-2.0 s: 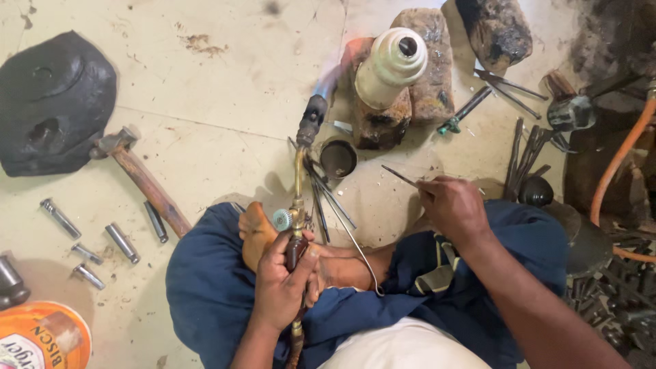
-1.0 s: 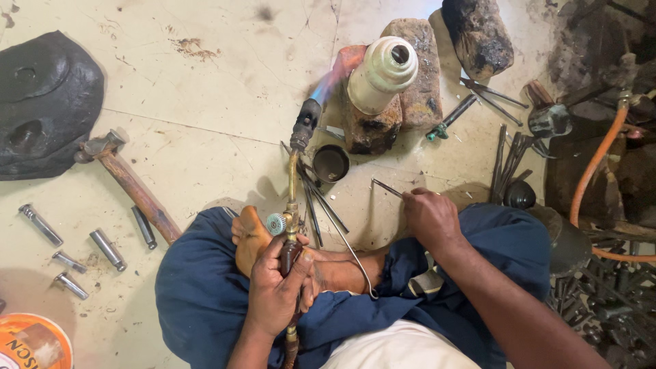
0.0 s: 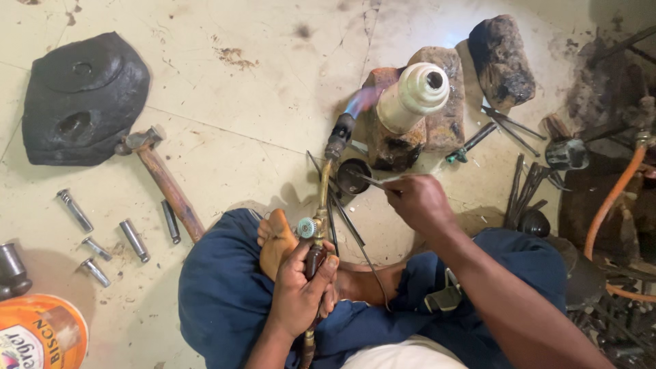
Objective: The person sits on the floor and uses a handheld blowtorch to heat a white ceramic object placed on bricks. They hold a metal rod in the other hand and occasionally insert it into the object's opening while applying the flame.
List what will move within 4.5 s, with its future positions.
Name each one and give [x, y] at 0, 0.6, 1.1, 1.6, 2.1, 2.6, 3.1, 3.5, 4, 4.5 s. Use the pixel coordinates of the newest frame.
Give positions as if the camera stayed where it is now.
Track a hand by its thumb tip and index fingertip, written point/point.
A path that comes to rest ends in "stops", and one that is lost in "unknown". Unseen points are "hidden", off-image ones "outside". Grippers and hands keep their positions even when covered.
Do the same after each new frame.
long metal tweezers: [373, 181] [457, 112] [441, 113] [443, 113] [445, 112] [446, 112] [445, 112] [442, 113] [441, 113] [487, 155]
right hand: [386, 193]/[383, 184] [471, 139]/[475, 130] [454, 138]/[455, 135] [457, 140]/[455, 136] [459, 139]/[460, 135] [458, 138]/[459, 137] [458, 140]/[457, 135] [455, 140]/[456, 136] [454, 139]/[454, 133] [480, 176]/[489, 165]

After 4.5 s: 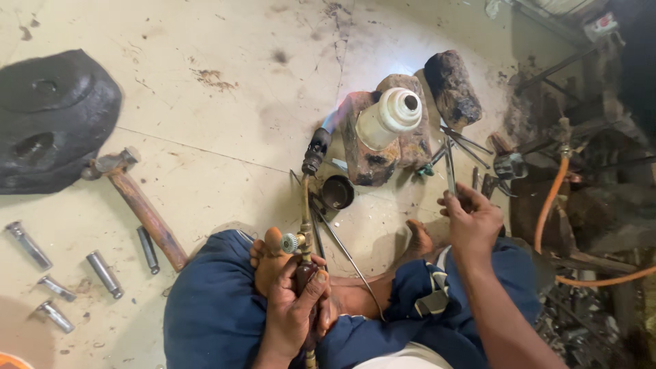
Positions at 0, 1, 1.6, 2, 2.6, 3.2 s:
brass gas blowtorch: [305, 232] [262, 235] [263, 232] [263, 230] [265, 231] [289, 229]
long metal tweezers: [451, 172] [433, 158] [426, 157] [422, 157] [419, 158] [360, 208]
left hand: [322, 276]/[324, 265] [283, 273]/[278, 263] [285, 271]/[279, 261] [286, 270]/[279, 261] [288, 269]/[282, 259] [311, 269]/[306, 261]
right hand: [448, 191]/[454, 181] [433, 174]/[436, 163] [430, 177]/[434, 164] [426, 179]/[431, 166] [425, 181]/[432, 168] [374, 221]/[371, 212]

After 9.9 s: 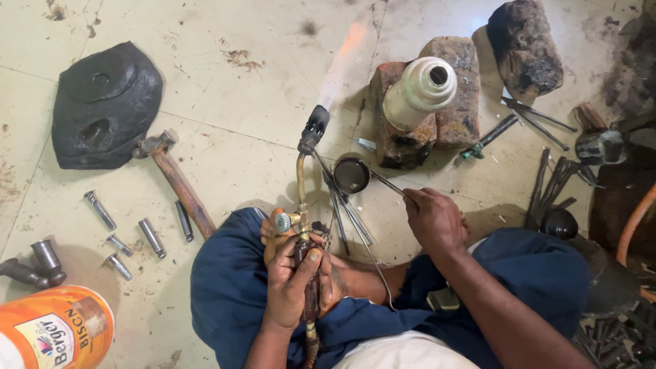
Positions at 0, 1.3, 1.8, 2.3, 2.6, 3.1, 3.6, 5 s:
long metal tweezers: [391, 186] [373, 162] [373, 165] [342, 191] [360, 190] [477, 126] [468, 124] [466, 123]
right hand: [406, 198]/[405, 191] [390, 175]/[387, 168] [390, 176]/[387, 168] [360, 201]/[356, 199] [382, 202]/[378, 193] [508, 150]/[509, 145] [499, 145]/[496, 138] [498, 144]/[497, 137]

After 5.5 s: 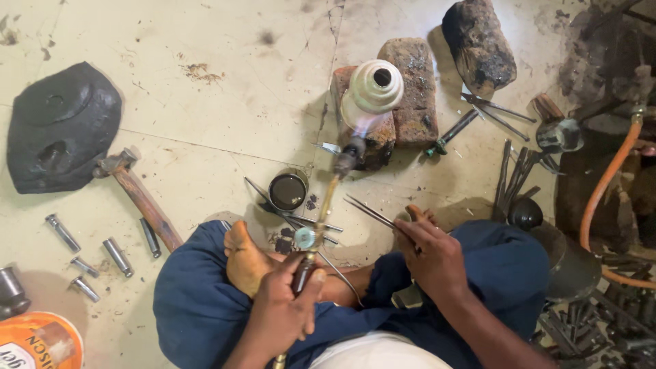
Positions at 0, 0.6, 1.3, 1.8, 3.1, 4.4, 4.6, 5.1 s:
brass gas blowtorch: [319, 228] [339, 207] [329, 208] [327, 209] [320, 213] [312, 219] [321, 217] [331, 206]
long metal tweezers: [374, 214] [411, 190] [384, 158] [384, 160] [382, 160] [381, 185] [426, 160] [411, 119]
left hand: [322, 275]/[321, 274] [349, 254]/[345, 254] [341, 259]/[339, 261] [338, 258]/[335, 264] [332, 261]/[329, 269] [326, 267]/[323, 273] [333, 268]/[331, 274] [343, 256]/[340, 260]
right hand: [403, 233]/[401, 217] [424, 215]/[427, 199] [398, 175]/[396, 170] [398, 175]/[396, 170] [398, 178]/[396, 171] [402, 198]/[399, 191] [440, 181]/[442, 173] [438, 143]/[439, 134]

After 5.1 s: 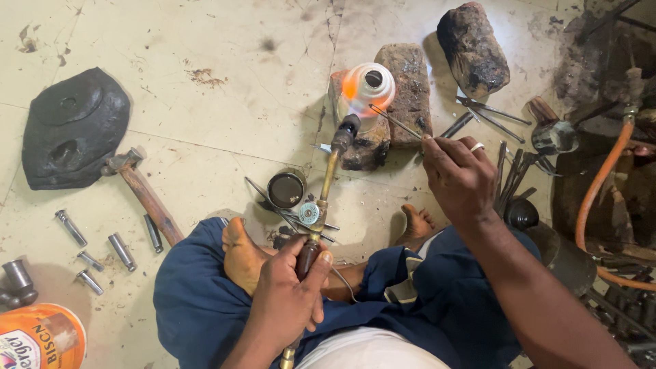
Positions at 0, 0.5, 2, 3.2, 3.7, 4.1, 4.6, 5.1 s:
brass gas blowtorch: [321, 208] [319, 208] [315, 210] [321, 207] [322, 206] [321, 207] [321, 206] [302, 217]
long metal tweezers: [400, 124] [397, 123] [396, 124] [422, 139] [398, 122] [397, 121] [396, 123] hidden
left hand: [331, 256]/[330, 261] [328, 257]/[328, 259] [324, 257]/[325, 265] [330, 256]/[331, 262] [331, 255]/[330, 264] [329, 256]/[329, 262] [329, 255]/[329, 262] [311, 267]/[310, 271]
right hand: [427, 147]/[426, 138] [423, 146]/[422, 137] [420, 146]/[419, 137] [437, 157]/[440, 150] [420, 145]/[421, 137] [418, 142]/[420, 135] [417, 145]/[418, 136] [408, 196]/[411, 187]

